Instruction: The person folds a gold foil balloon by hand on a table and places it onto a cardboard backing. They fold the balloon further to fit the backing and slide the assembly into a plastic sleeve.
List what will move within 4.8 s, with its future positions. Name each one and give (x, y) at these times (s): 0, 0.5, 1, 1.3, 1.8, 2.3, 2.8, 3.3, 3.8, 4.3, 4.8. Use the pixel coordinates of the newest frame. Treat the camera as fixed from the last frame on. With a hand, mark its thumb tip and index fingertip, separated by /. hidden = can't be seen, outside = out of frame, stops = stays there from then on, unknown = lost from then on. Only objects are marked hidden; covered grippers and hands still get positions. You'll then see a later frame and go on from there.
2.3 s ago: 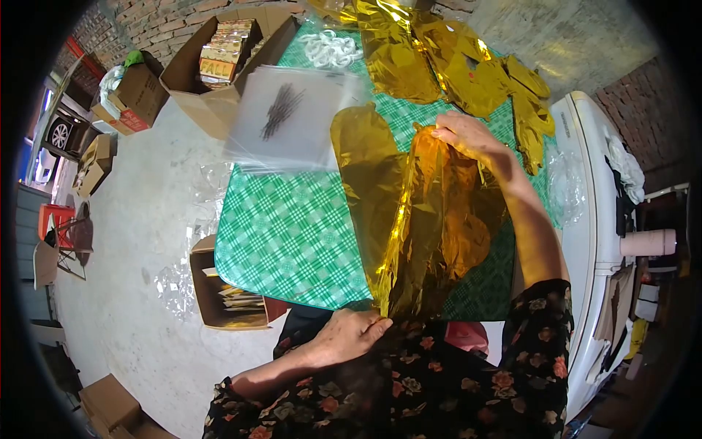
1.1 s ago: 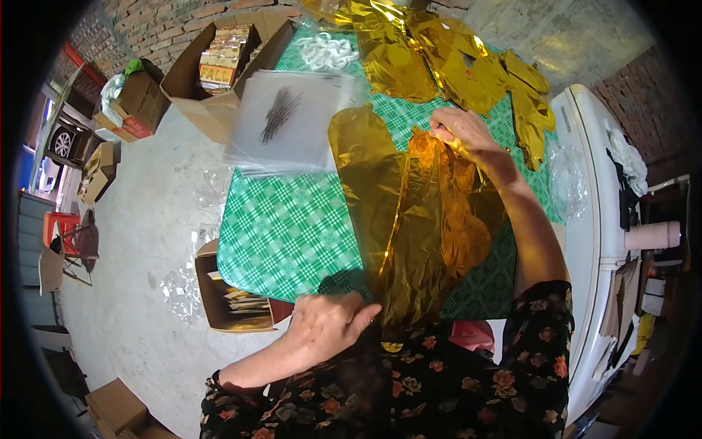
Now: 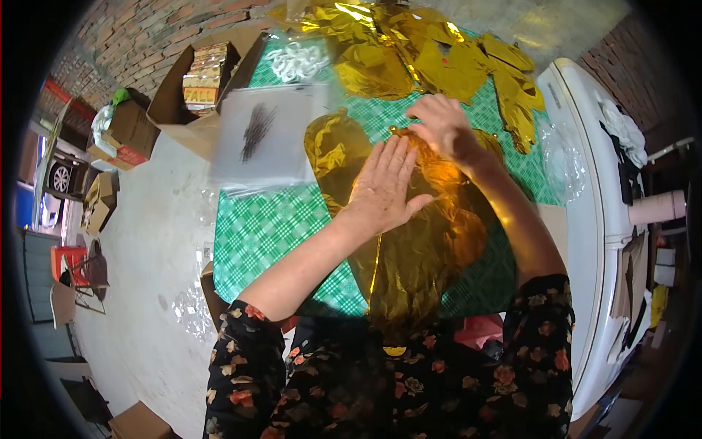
right hand: (411, 129)/(412, 117) (457, 162)/(471, 132) (435, 168)/(439, 137) (437, 171)/(440, 138) (470, 160)/(480, 139) (486, 150)/(495, 147) (487, 140)/(486, 132) (463, 162)/(460, 145) (454, 169)/(451, 144) (448, 171)/(449, 144) (446, 173)/(449, 145)

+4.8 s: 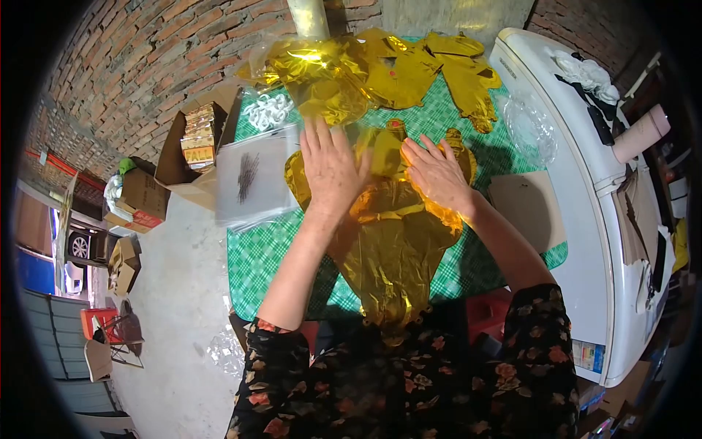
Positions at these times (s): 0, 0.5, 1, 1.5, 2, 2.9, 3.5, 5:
left hand: (372, 153)/(346, 124) (408, 155)/(407, 136) (402, 157)/(405, 132) (401, 157)/(404, 132) (403, 158)/(404, 132) (403, 158)/(404, 132) (404, 158)/(405, 132) (420, 171)/(407, 131)
right hand: (411, 172)/(408, 146) (410, 171)/(411, 153) (411, 173)/(408, 145) (424, 204)/(420, 185) (473, 168)/(482, 156) (467, 150)/(474, 152) (444, 139)/(441, 144) (454, 181)/(463, 162)

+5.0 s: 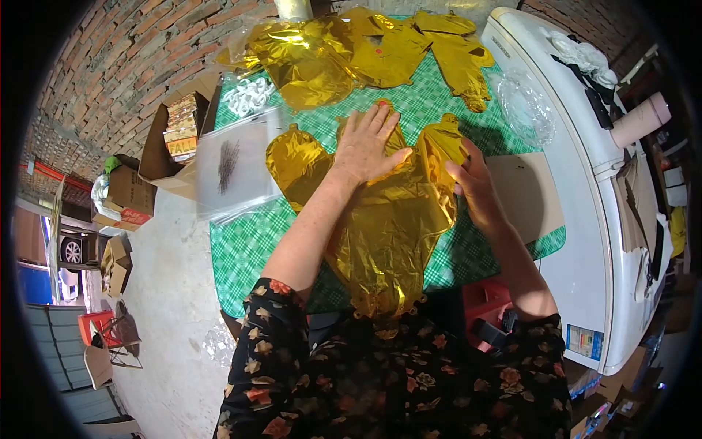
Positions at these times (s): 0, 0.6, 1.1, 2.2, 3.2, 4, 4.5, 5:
right hand: (447, 163)/(456, 142) (399, 180)/(420, 126) (418, 199)/(430, 165) (443, 186)/(451, 187) (424, 222)/(431, 206) (385, 277)/(379, 242) (457, 187)/(474, 174) (456, 147)/(465, 145)

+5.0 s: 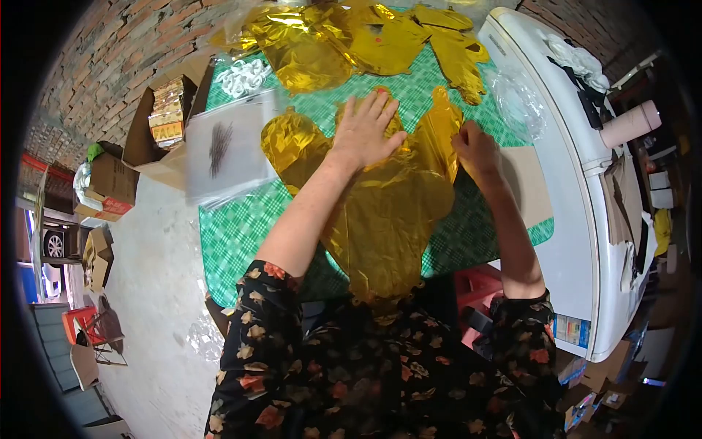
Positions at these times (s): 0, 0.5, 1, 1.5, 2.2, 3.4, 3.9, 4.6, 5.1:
left hand: (404, 134)/(393, 98) (395, 141)/(391, 106) (391, 140)/(393, 101) (389, 136)/(394, 99) (390, 136)/(395, 98) (392, 158)/(391, 125) (396, 141)/(395, 111) (387, 143)/(390, 113) (385, 144)/(390, 115)
right hand: (453, 137)/(462, 136) (393, 133)/(400, 131) (423, 179)/(425, 149) (412, 187)/(409, 156) (404, 172)/(403, 141) (402, 173)/(401, 141) (401, 174)/(403, 137) (410, 209)/(404, 173) (429, 287)/(417, 259)

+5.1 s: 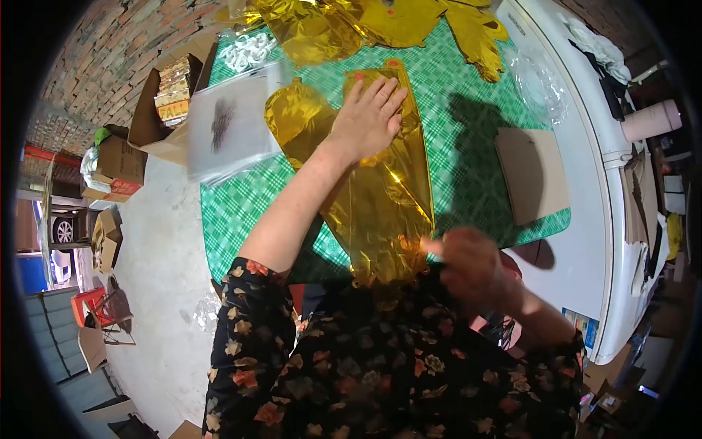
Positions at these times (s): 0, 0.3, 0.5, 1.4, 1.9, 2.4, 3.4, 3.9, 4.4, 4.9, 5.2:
gold foil balloon: (380, 180) (378, 180) (377, 180) (378, 179) (377, 177) (377, 176) (375, 177) (376, 175) (372, 176) (367, 180) (363, 183)
left hand: (396, 118)/(402, 87) (398, 115)/(401, 80) (398, 110)/(399, 76) (382, 229)/(391, 195) unknown
right hand: (437, 273)/(426, 242) (433, 190)/(441, 150) (424, 214)/(440, 162) (413, 242)/(436, 176) (411, 243)/(424, 179) (410, 241)/(415, 189) (410, 240)/(413, 189) (424, 278)/(424, 236) (411, 109)/(411, 94) (381, 134)/(388, 107) (380, 139)/(384, 113)

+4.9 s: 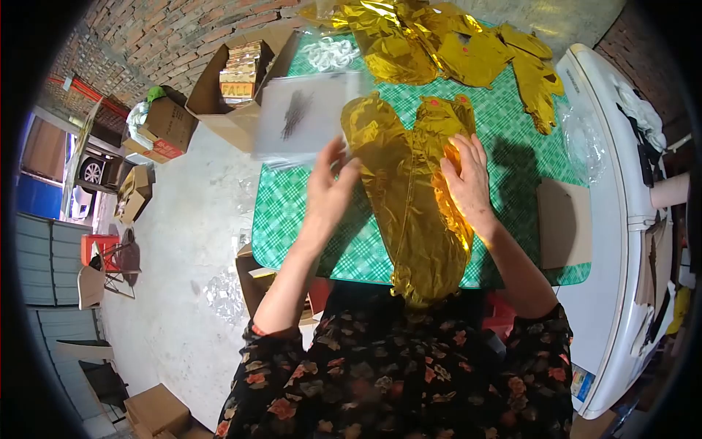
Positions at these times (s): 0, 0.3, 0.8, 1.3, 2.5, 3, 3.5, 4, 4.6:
gold foil balloon: (422, 200) (420, 201) (426, 199) (437, 200) stops
left hand: (360, 161)/(343, 139) (349, 169)/(350, 160) (409, 153)/(388, 149) (435, 141)/(431, 123) (426, 165)/(420, 127) (430, 170)/(423, 133) (442, 186)/(436, 146) (451, 187)/(445, 146) (454, 193)/(447, 152)
right hand: (444, 161)/(453, 139) (441, 166)/(449, 144) (440, 167)/(448, 142) (443, 167)/(449, 142) (460, 160)/(464, 142) stops

